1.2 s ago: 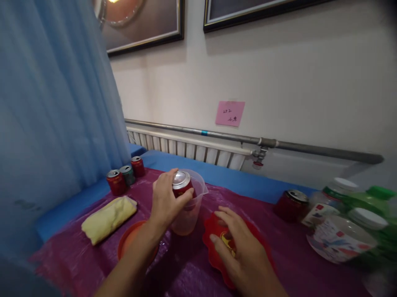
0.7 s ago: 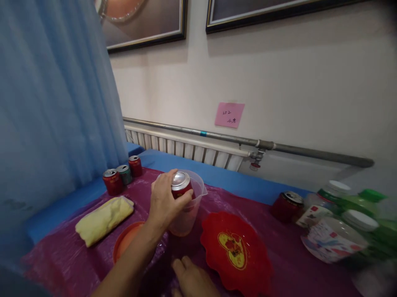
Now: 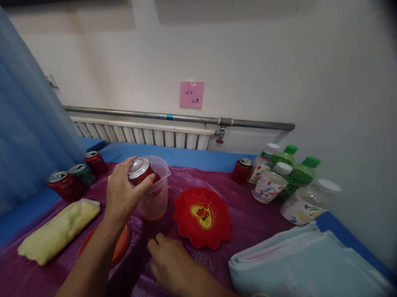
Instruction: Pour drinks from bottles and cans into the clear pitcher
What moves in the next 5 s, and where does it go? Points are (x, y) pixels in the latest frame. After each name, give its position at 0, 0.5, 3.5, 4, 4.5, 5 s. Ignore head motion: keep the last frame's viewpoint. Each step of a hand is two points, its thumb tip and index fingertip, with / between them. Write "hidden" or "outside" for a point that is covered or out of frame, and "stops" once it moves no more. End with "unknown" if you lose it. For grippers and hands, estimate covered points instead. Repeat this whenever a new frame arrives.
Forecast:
red drink can: (143, 172) (124, 167) hidden (102, 165) stops
red drink can: (242, 171) (242, 171) (235, 169) (135, 261) (118, 166) (142, 171)
left hand: (150, 173)/(137, 158) (118, 169)/(100, 155) unknown
right hand: (156, 262)/(150, 255) (156, 262)/(151, 254) (235, 173)/(234, 168) (133, 282)/(140, 235) (183, 229)/(178, 202) (210, 209)/(207, 198)

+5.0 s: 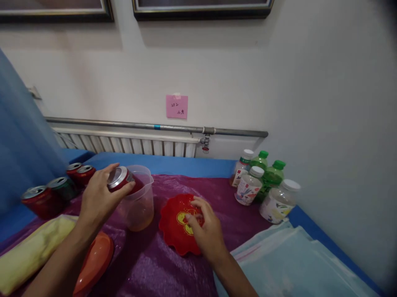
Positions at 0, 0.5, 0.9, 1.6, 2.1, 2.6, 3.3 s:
red drink can: (125, 181) (135, 182) (139, 187) (137, 195) (117, 194) hidden (49, 184)
red scalloped plastic dish: (184, 223) (187, 223) (191, 215) (187, 215) stops
left hand: (131, 178)/(121, 164) (131, 180)/(119, 164) (131, 181)/(119, 164) (133, 180)/(120, 164) (130, 180)/(118, 163) (84, 206)/(78, 189) (88, 188)/(76, 188)
right hand: (192, 214)/(189, 203) (204, 209)/(202, 200) (213, 210)/(207, 199) (210, 210)/(204, 202) (205, 205)/(204, 200) (203, 204)/(204, 201) (201, 207)/(201, 203)

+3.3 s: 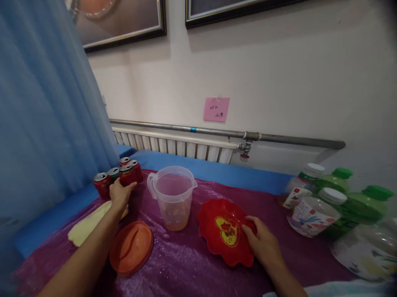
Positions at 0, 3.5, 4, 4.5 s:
red drink can: (127, 177) (144, 191) stops
red scalloped plastic dish: (227, 231) (249, 248) stops
clear bottle with white and yellow label: (369, 252) hidden hidden (149, 165)
white bottle cap: hidden (234, 221) (250, 216) (243, 215)
right hand: (245, 224)/(243, 220) (225, 221)/(219, 201) (236, 218)/(230, 198) (232, 218)/(226, 200)

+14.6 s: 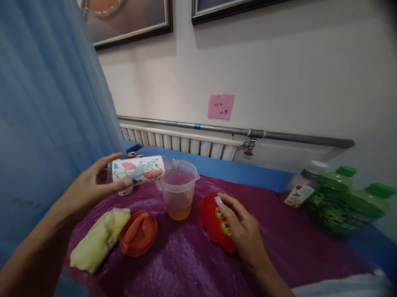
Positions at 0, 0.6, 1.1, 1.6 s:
clear bottle with grapefruit label: (141, 170) (87, 177) (96, 185) hidden
white bottle cap: (219, 202) (211, 206) (209, 207) (208, 207)
left hand: (134, 176)/(123, 154) (96, 194)/(96, 190) (106, 191)/(101, 191) unknown
right hand: (219, 201)/(215, 195) (210, 205)/(209, 200) (209, 206)/(207, 201) (208, 207)/(207, 203)

